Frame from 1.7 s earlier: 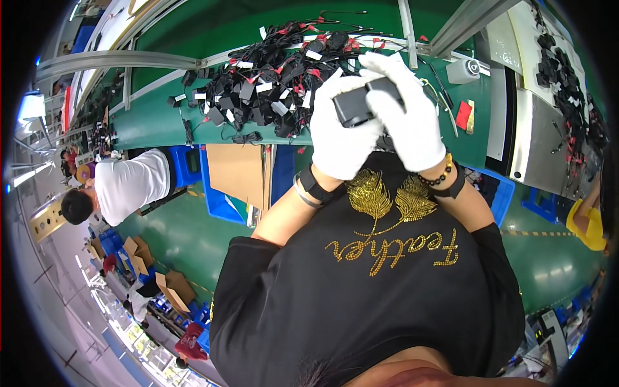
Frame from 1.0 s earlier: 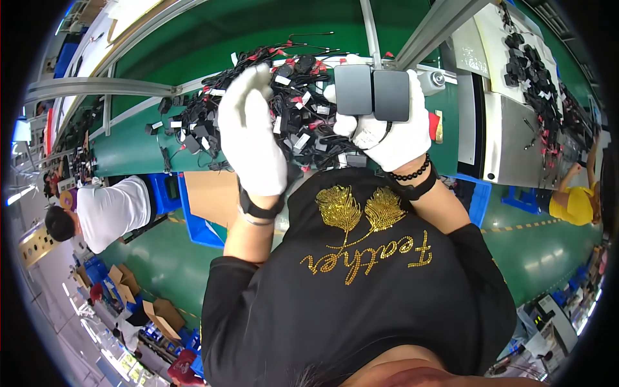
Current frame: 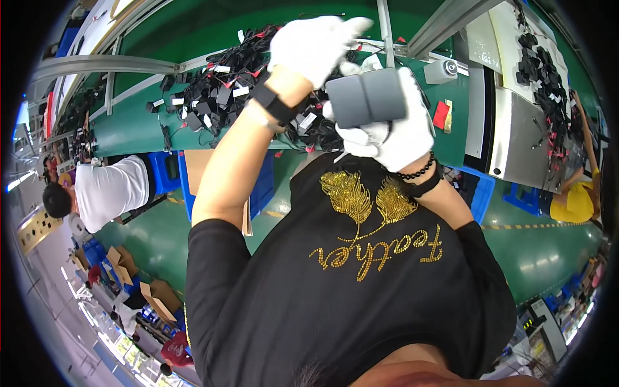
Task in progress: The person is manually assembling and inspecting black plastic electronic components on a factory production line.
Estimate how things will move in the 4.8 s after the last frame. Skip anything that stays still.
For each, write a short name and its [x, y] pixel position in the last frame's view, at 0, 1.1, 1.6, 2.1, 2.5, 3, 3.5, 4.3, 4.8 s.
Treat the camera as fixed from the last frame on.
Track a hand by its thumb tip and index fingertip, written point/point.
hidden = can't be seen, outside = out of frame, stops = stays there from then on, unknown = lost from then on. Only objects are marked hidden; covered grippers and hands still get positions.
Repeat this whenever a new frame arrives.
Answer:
pair of black power adapters: [366, 98] hidden hidden [579, 110] hidden hidden hidden hidden hidden
black power adapter with cable: hidden hidden hidden hidden hidden [298, 91] [224, 93] [304, 82] [311, 78]
black power adapter with cable: hidden hidden hidden hidden hidden hidden hidden [421, 20] [358, 71]
left hand: [344, 44]/[351, 30] [342, 96]/[353, 71] [365, 113]/[366, 104] [347, 137]/[349, 132] [328, 143]/[318, 134] [308, 101]/[289, 95] [201, 104]/[226, 79] [259, 75]/[307, 50] [318, 96]/[311, 56]

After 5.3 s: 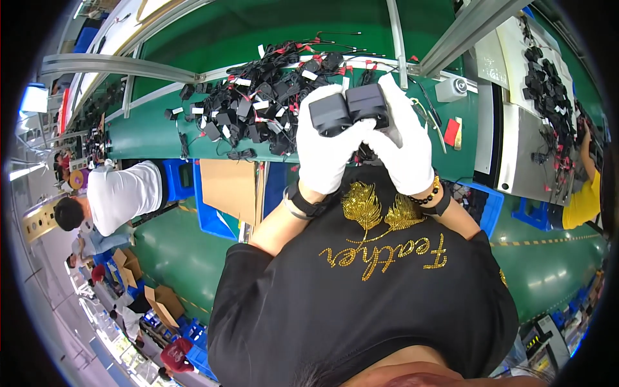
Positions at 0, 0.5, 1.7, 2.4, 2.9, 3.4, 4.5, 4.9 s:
black power adapter with cable: [329, 114] [360, 146] hidden hidden [391, 120] [306, 133] [340, 128] [349, 120]
black power adapter with cable: [367, 104] [383, 114] [380, 96] [422, 92] [420, 106] [327, 122] [358, 121] [371, 118]
white wiping cloth: [387, 90] [387, 90] [387, 90] [387, 90] [387, 90] [387, 90] [460, 82] [462, 85]
left hand: [370, 128]/[335, 90] [377, 138]/[363, 118] [385, 116]/[372, 82] [436, 100]/[425, 79] [384, 102]/[395, 77] [282, 111]/[321, 100] [317, 99]/[351, 99] [326, 87]/[372, 93]
right hand: [374, 135]/[380, 81] [389, 114]/[375, 82] [368, 111]/[386, 68] [426, 110]/[402, 88] [399, 129]/[402, 95] [373, 118]/[370, 113] [449, 95]/[458, 83] [476, 92]/[475, 84]

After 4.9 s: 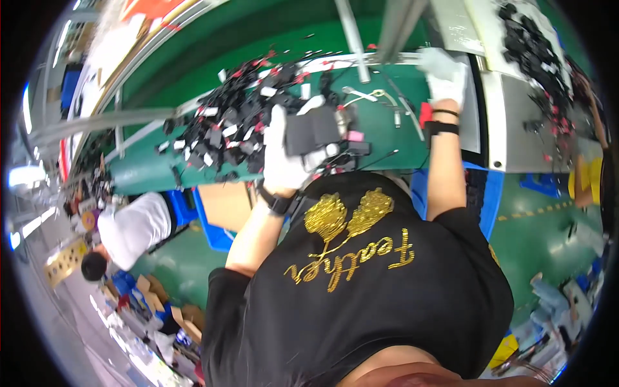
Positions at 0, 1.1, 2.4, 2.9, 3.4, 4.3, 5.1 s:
black power adapter with cable: [301, 134] [319, 134] [319, 144] [311, 135] [275, 113] [389, 22] hidden
black power adapter with cable: [324, 126] [346, 140] hidden [343, 136] [306, 97] [485, 48] hidden
white wiping cloth: [435, 62] [344, 99] [338, 120] [378, 71] hidden hidden [374, 104]
left hand: [271, 107]/[321, 100] [329, 147]/[346, 91] [291, 100]/[349, 101] [280, 100]/[348, 105] [217, 93]/[289, 60] outside [311, 173]/[298, 160]
right hand: [452, 67]/[450, 59] [344, 125]/[331, 105] [349, 151]/[331, 124] [385, 98]/[371, 77] [347, 105]/[329, 80] [530, 156]/[494, 35] [575, 88]/[586, 90]

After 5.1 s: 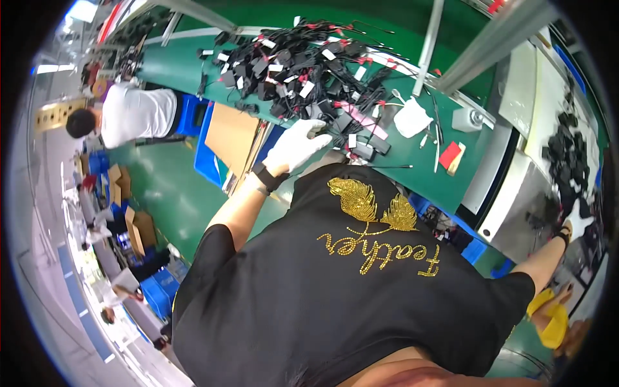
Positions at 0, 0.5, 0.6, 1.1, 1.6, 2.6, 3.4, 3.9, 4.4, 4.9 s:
black power adapter with cable: hidden hidden hidden hidden [311, 38] [317, 74] [323, 105] [311, 101] [310, 73] [384, 60]
black power adapter with cable: [379, 145] [379, 145] [379, 145] [393, 137] [430, 68] [411, 89] [359, 100] [347, 98] [344, 73] [418, 67]
left hand: [326, 137]/[321, 120] [335, 108]/[321, 95] [341, 107]/[327, 93] [358, 130]/[346, 116] [321, 44]/[310, 21] [293, 45]/[338, 52] [342, 123]/[342, 79] [333, 118]/[335, 84] [322, 82]/[345, 69] [308, 42]/[340, 40]
right hand: [589, 228]/[597, 237] [479, 135]/[485, 122] [411, 138]/[413, 122] [390, 145]/[402, 130] [461, 67]/[417, 48] [414, 83]/[413, 61] [350, 118]/[369, 69] [368, 87]/[370, 71] [324, 110]/[333, 62] [442, 74]/[405, 47]

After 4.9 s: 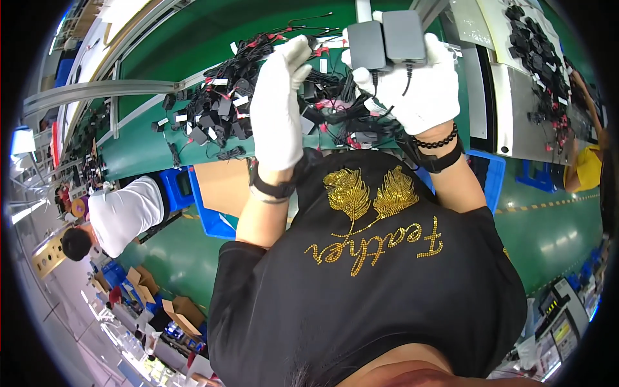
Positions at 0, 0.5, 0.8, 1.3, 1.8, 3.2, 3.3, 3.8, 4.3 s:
black power adapter with cable: [367, 45] [447, 34] [487, 41] [573, 83] hidden hidden hidden hidden hidden
black power adapter with cable: [403, 37] [475, 40] [507, 48] [588, 96] hidden hidden hidden hidden hidden
black power adapter with cable: hidden hidden hidden hidden hidden hidden hidden [253, 73] [203, 53]
black power adapter with cable: hidden hidden hidden hidden hidden [366, 140] [362, 140] [392, 67] [382, 24]
left hand: [284, 60]/[308, 43] [386, 113]/[406, 113] [381, 104]/[401, 98] [384, 78]/[403, 74] [371, 84]/[380, 82] [326, 117]/[302, 110] [325, 114]/[302, 108] [265, 85]/[251, 67] [177, 91]/[207, 50]
right hand: [427, 34]/[382, 22] [487, 41]/[448, 8] [515, 31]/outside unknown

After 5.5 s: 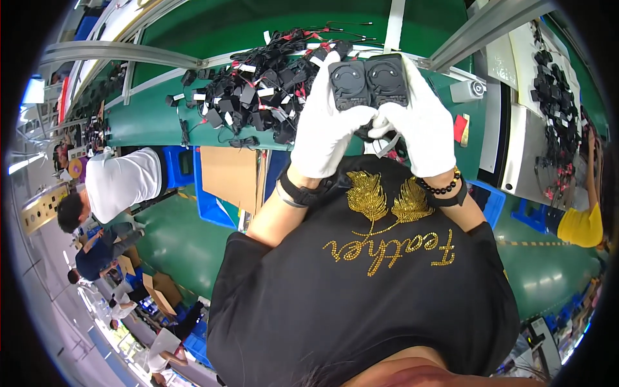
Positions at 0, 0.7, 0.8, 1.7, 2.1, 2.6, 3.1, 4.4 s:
black power adapter with cable: [349, 84] [347, 94] [342, 98] [367, 138] [336, 114] [345, 110] [352, 93] [334, 93]
black power adapter with cable: [386, 80] [382, 94] [379, 93] [400, 119] [375, 110] [410, 93] hidden [372, 97]
left hand: [368, 110]/[341, 55] [382, 116]/[364, 78] [382, 123]/[359, 78] [383, 139]/[374, 107] [378, 134]/[354, 96] [307, 93]/[348, 85] [336, 92]/[351, 79] [354, 95]/[360, 85]
right hand: [390, 110]/[402, 65] [404, 99]/[397, 77] [402, 102]/[392, 81] [398, 118]/[395, 78] [418, 110]/[403, 77] [409, 113]/[412, 71] [373, 152]/[380, 129] [382, 121]/[388, 87]

